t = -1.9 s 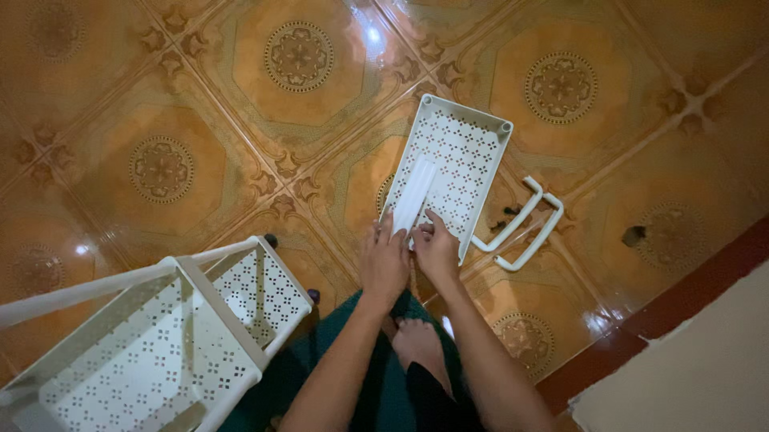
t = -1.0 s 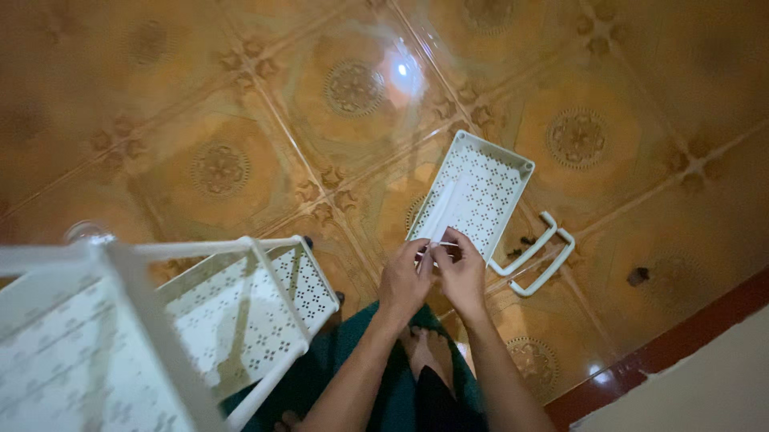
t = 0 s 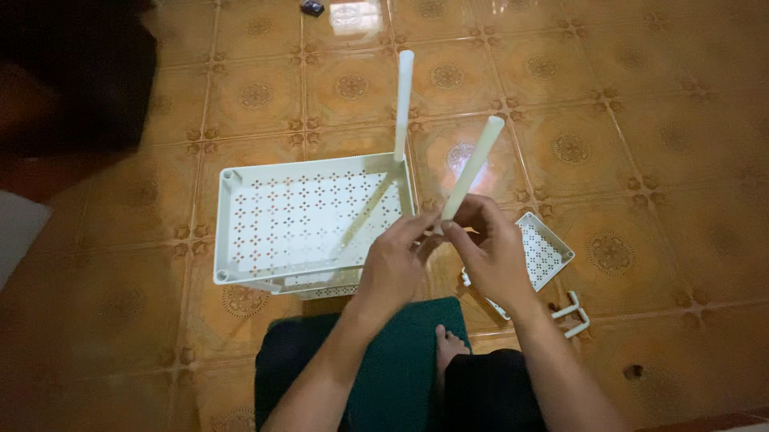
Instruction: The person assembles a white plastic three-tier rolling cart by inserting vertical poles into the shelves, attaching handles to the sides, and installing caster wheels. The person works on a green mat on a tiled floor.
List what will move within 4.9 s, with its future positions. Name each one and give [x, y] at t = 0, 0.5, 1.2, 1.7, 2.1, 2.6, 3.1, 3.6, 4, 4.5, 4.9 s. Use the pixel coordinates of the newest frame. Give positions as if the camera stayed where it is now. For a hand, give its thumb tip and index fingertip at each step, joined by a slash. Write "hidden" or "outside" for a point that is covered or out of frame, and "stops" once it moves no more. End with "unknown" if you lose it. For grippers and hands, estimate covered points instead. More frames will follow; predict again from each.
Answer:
white tiered rolling cart: [315, 226] [315, 226] [316, 223] [315, 222] [317, 223] [315, 225] [318, 224] [322, 221] [319, 221] [325, 211] [321, 223]
white plastic pole: [471, 172] [428, 193] [419, 217] [425, 214] [426, 216] [423, 216] [425, 216] [425, 213] [423, 212] [433, 207] [418, 178]
left hand: [440, 239]/[442, 207] [410, 245]/[417, 210] [407, 249]/[416, 225] [414, 252]/[413, 232] [418, 252]/[413, 246] [415, 249]/[409, 248] [414, 250]/[410, 245] [411, 248]/[411, 238] [413, 251]/[411, 237] [421, 247]/[419, 231] [432, 262]/[419, 239]
right hand: [446, 226]/[450, 203] [423, 231]/[426, 209] [419, 244]/[415, 221] [416, 241]/[418, 220] [416, 246]/[413, 229] [412, 251]/[410, 235] [410, 249]/[412, 235] [416, 246]/[413, 234] [412, 246]/[414, 231] [420, 241]/[420, 226] [492, 232]/[487, 215]

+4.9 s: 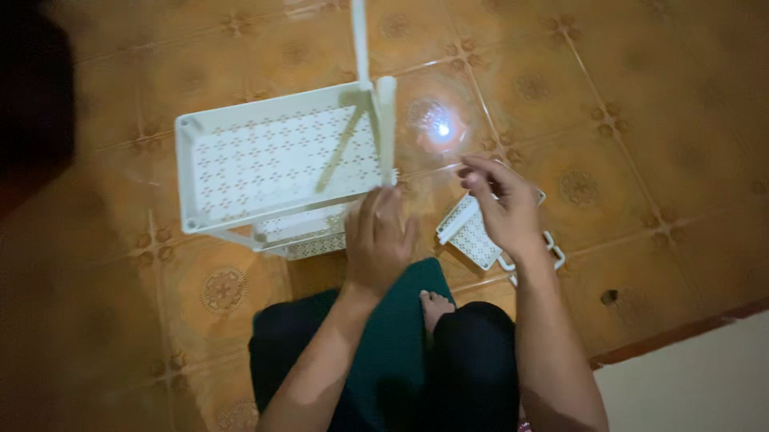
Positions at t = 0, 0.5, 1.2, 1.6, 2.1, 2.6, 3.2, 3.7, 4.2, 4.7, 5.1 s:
white tiered rolling cart: [286, 168] [286, 168] [286, 168] [286, 168] [286, 168] [286, 168] [286, 168] [286, 168] [325, 181] [334, 182] [335, 183]
white plastic pole: [460, 221] [460, 221] [490, 219] [502, 215] [499, 203] [497, 172] [396, 187] [221, 161] [246, 173] [259, 217] [268, 219]
left hand: [412, 216]/[396, 192] [468, 238]/[469, 224] [475, 242]/[473, 234] [483, 236]/[482, 228] [487, 221]/[485, 212] [471, 215]/[467, 202] [358, 269]/[350, 248] [215, 262]/[201, 237] [226, 248]/[233, 234] [250, 259]/[254, 245] [254, 258]/[256, 246]
right hand: [471, 179]/[465, 162] [501, 236]/[501, 231] [477, 241]/[485, 239] [484, 236]/[486, 233] [482, 230]/[484, 223] [473, 215]/[475, 203] [367, 258]/[371, 236] [217, 234]/[219, 205] [212, 238]/[209, 210] [223, 270]/[212, 246] [238, 270]/[223, 253]

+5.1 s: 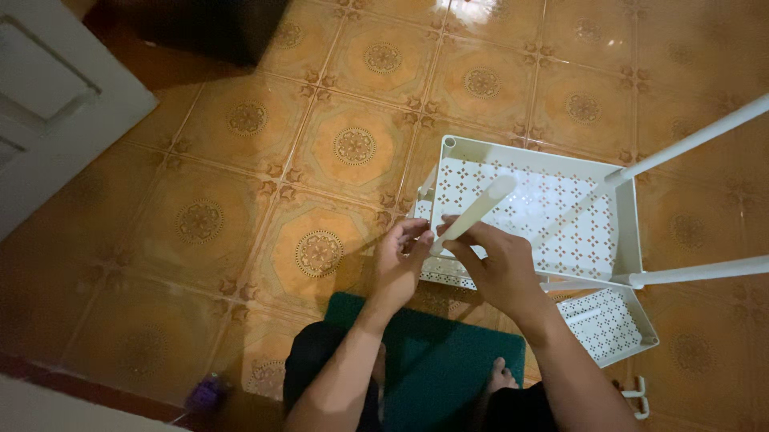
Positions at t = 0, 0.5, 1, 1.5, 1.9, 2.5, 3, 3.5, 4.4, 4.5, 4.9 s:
white tiered rolling cart: [535, 218] [534, 217] [530, 215] [530, 218] [531, 218] [534, 213] [525, 174] [502, 188] [514, 164] stops
white plastic pole: [473, 212] [470, 219] [469, 224] [467, 225] [468, 225] [501, 241] [603, 258] [668, 254] [727, 192] stops
left hand: [433, 233]/[428, 221] [430, 233]/[425, 223] [428, 231]/[422, 220] [425, 234]/[421, 217] [426, 234]/[424, 216] [439, 225]/[443, 220] [470, 256]/[485, 245] [523, 272]/[529, 267] [611, 320]/[625, 303] [614, 320]/[627, 303] [570, 316]/[577, 306]
right hand: [450, 242]/[447, 220] [441, 246]/[445, 230] [433, 250]/[437, 231] [432, 253]/[432, 239] [429, 253]/[434, 232] [445, 263]/[448, 245] [512, 278]/[517, 253] [565, 274]/[582, 266] [657, 293]/[660, 280] [650, 299]/[649, 291] [578, 321]/[578, 318]

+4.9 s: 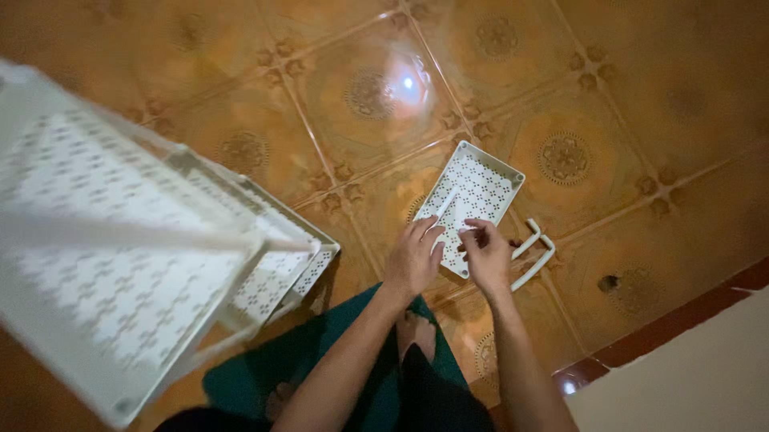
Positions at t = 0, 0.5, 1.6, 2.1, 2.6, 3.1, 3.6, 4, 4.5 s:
white tiered rolling cart: [138, 246] [138, 246] [138, 246] [138, 246] [138, 246] [138, 246] [156, 259] [144, 261] [153, 257]
white plastic pole: [442, 208] [458, 200] [443, 184] [380, 218] [164, 311] [125, 328] [158, 340] [164, 379] [173, 404]
left hand: [442, 246]/[442, 229] [446, 226]/[445, 214] [431, 225]/[430, 207] [358, 308]/[348, 274] [195, 420]/[171, 387] [157, 422]/[124, 395] [166, 421]/[150, 393] outside/[137, 418] outside/[156, 416]
right hand: [462, 232]/[464, 225] [456, 234]/[459, 223] [437, 226]/[439, 207] [371, 278]/[376, 253] [211, 400]/[194, 334] [193, 396]/[150, 339] [191, 397]/[157, 373] [194, 405]/[165, 391] [193, 418]/[160, 404]

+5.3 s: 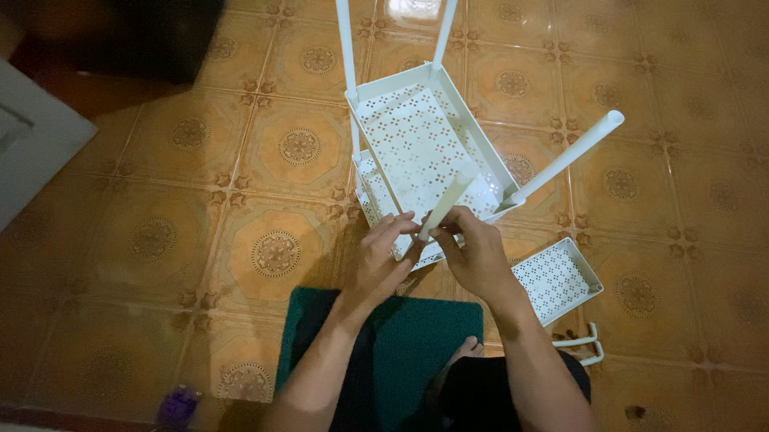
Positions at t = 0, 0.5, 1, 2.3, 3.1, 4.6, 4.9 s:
white tiered rolling cart: [427, 156] [425, 153] [425, 154] [427, 151] [425, 152] [385, 170] [346, 196]
white plastic pole: [447, 202] [448, 202] [443, 204] [446, 201] [440, 203] [521, 176] [521, 176]
left hand: [425, 241]/[423, 227] [419, 250]/[418, 227] [419, 247]/[419, 228] [428, 240]/[408, 216] [428, 237]/[410, 212] [466, 235]/[466, 225] [528, 270]/[534, 259]
right hand: [434, 230]/[432, 216] [430, 232]/[430, 219] [425, 237]/[420, 210] [423, 233]/[424, 221] [422, 233]/[423, 218] [501, 233]/[506, 210] [588, 254]/[594, 233]

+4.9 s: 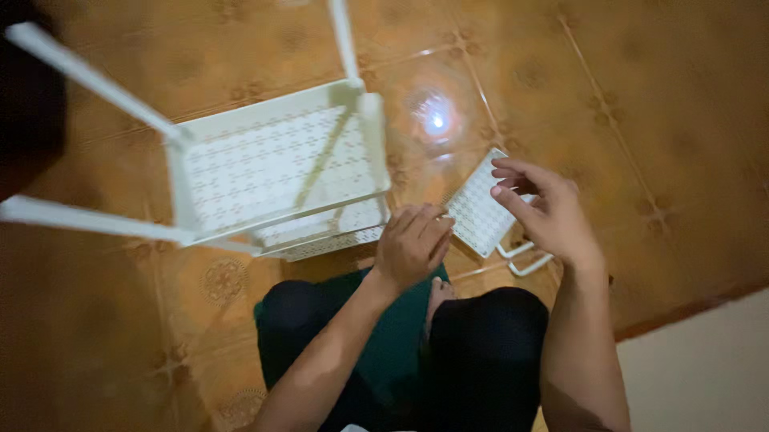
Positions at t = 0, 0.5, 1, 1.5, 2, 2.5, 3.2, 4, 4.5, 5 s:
white perforated shelf tray: [487, 206] [487, 206] [508, 207] [513, 203] [506, 177] [510, 149] [429, 174] [210, 241] [212, 237] [219, 252]
left hand: [449, 234]/[449, 222] [488, 223]/[488, 209] [467, 227]/[458, 206] [463, 227]/[464, 212] [472, 163]/[448, 138] [464, 169]/[406, 144] [312, 171]/[281, 156] [78, 298]/[82, 277] [84, 292]/[89, 272] [118, 275]/[59, 248]
right hand: [499, 193]/[501, 166] [531, 233]/[543, 223] [510, 250]/[526, 247] [517, 250]/[529, 240] [564, 229]/[567, 219] [567, 216]/[590, 196] [533, 211]/[543, 200] [328, 237]/[326, 209] [326, 232]/[327, 205] [330, 245]/[334, 216]

